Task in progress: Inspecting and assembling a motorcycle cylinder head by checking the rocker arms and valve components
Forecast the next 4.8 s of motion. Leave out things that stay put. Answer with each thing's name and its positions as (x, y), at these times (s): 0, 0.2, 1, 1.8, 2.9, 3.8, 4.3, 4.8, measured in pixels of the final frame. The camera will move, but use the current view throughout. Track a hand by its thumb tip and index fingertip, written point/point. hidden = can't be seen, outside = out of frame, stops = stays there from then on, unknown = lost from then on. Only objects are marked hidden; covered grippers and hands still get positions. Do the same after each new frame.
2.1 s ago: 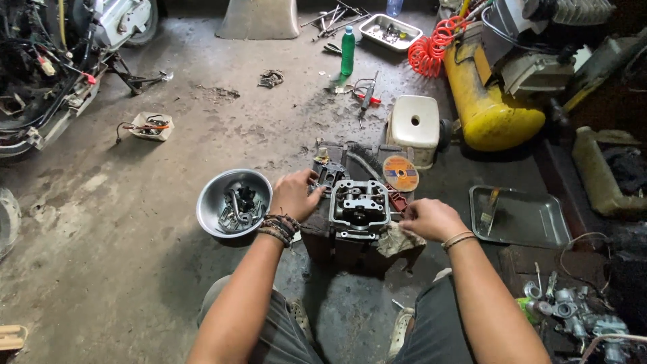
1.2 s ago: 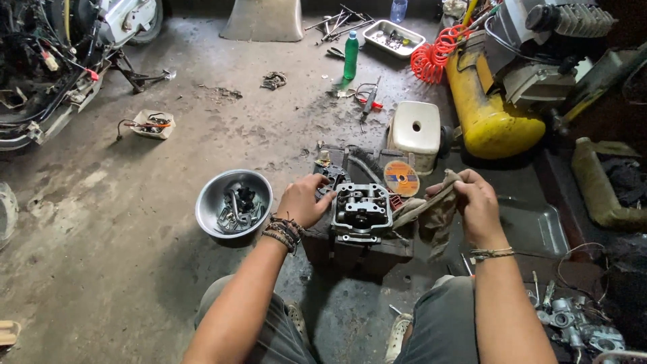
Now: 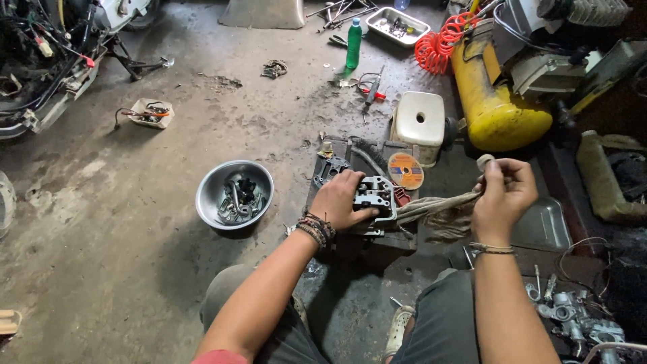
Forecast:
silver motorcycle cylinder head: (368, 202) (369, 202) (357, 210) stops
dirty beige rag: (445, 212) (442, 212) (468, 216) hidden hidden (445, 236) stops
left hand: (375, 214)/(363, 178) (376, 213)/(363, 181) (359, 223)/(355, 187) (353, 221)/(349, 181) stops
right hand: (493, 162)/(493, 164) (480, 163)/(478, 166) (519, 163)/(512, 157) (386, 209)/(382, 208) (397, 216)/(390, 214) (407, 199)/(400, 194) (436, 194)/(430, 186) (430, 200)/(423, 191)

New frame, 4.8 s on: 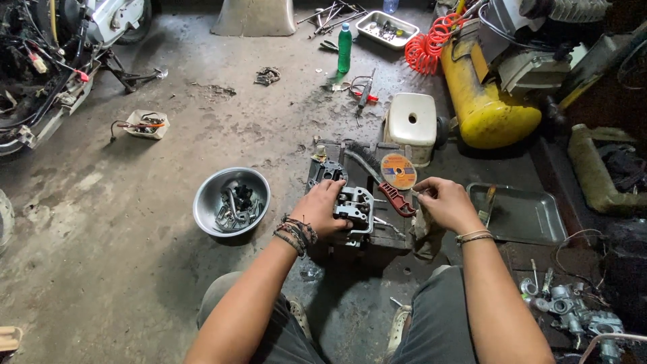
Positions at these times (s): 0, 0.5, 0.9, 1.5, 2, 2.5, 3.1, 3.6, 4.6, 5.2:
small metal wrench: (390, 226) (390, 226) (382, 221) (383, 220) (386, 224) (399, 214) hidden hidden (398, 176) (402, 178)
right hand: (422, 200)/(416, 192) (410, 204)/(406, 202) (387, 219)/(389, 218) (389, 223)/(392, 221) (389, 233)/(392, 220) (402, 222)/(401, 221) (394, 197)/(393, 192) (389, 200)/(385, 198) (400, 187)/(396, 188) (408, 185)/(401, 183)

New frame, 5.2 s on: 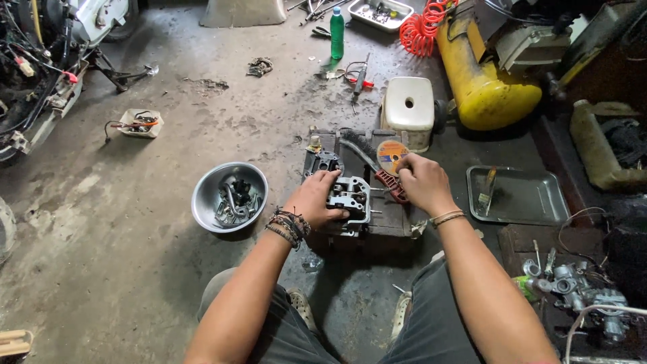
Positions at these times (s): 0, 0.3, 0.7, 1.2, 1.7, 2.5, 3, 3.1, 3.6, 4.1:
small metal wrench: (395, 165) (395, 158) (395, 157) (395, 161) (396, 163) (394, 164) (387, 176) (389, 160) (389, 162) (387, 186)
right hand: (404, 172)/(397, 170) (405, 162)/(397, 161) (407, 159)/(400, 156) (405, 162)/(398, 159) (405, 168)/(397, 167) (403, 164)/(395, 163) (394, 169)/(387, 164) (399, 162)/(392, 159) (399, 162)/(392, 159) (393, 169)/(387, 168)

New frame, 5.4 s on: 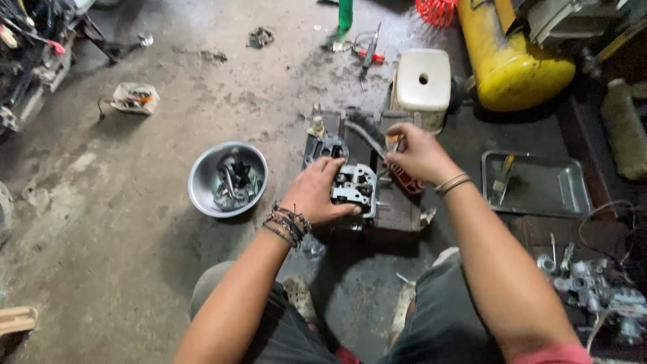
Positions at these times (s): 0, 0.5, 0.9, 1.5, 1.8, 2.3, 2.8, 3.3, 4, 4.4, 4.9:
small metal wrench: (390, 162) (395, 150) (395, 149) (390, 170) (389, 170) (391, 165) (394, 151) (393, 164) (392, 155) (392, 153) (396, 150)
right hand: (388, 158)/(388, 133) (394, 137)/(397, 130) (396, 138)/(397, 136) (388, 156)/(387, 150) (385, 158)/(388, 155) (385, 150)/(386, 142) (389, 141)/(391, 136) (391, 148)/(389, 144) (391, 143)/(389, 138) (391, 143)/(388, 137) (395, 133)/(393, 130)

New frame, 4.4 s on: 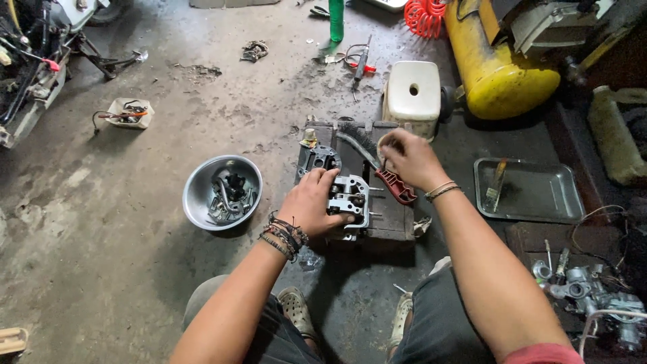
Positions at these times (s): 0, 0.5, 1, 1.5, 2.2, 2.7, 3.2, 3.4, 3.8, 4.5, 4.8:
small metal wrench: (383, 164) (388, 161) (379, 180) (383, 172) (383, 163) (385, 155) (389, 157) (378, 184) (378, 183) (378, 180) (395, 158)
right hand: (382, 154)/(379, 148) (386, 145)/(384, 141) (375, 160)/(371, 155) (384, 155)/(380, 149) (381, 156)/(376, 150) (388, 142)/(381, 137) (387, 142)/(386, 140) (375, 170)/(373, 165) (376, 167)/(374, 166) (376, 159)/(371, 158) (400, 143)/(395, 141)

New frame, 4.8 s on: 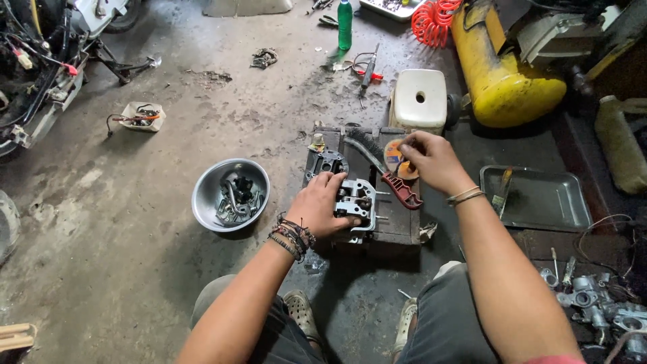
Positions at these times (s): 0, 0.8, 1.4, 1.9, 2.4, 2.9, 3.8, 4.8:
silver motorcycle cylinder head: (354, 207) (353, 208) (352, 209) (353, 208) (354, 208) (352, 209) (354, 197) (341, 186)
small metal wrench: (400, 163) (400, 163) (388, 183) (396, 159) (397, 163) (384, 187) (407, 164) (407, 153)
left hand: (359, 225)/(344, 177) (358, 225)/(343, 177) (358, 225)/(343, 178) (358, 224)/(343, 177) (358, 224)/(344, 177) (356, 224)/(343, 177) (354, 230)/(348, 165) (346, 183)/(334, 160)
right hand: (406, 149)/(400, 147) (405, 147)/(402, 145) (385, 172)/(384, 167) (396, 148)/(394, 143) (402, 144)/(397, 144) (385, 169)/(383, 168) (413, 136)/(414, 143) (407, 154)/(401, 143)

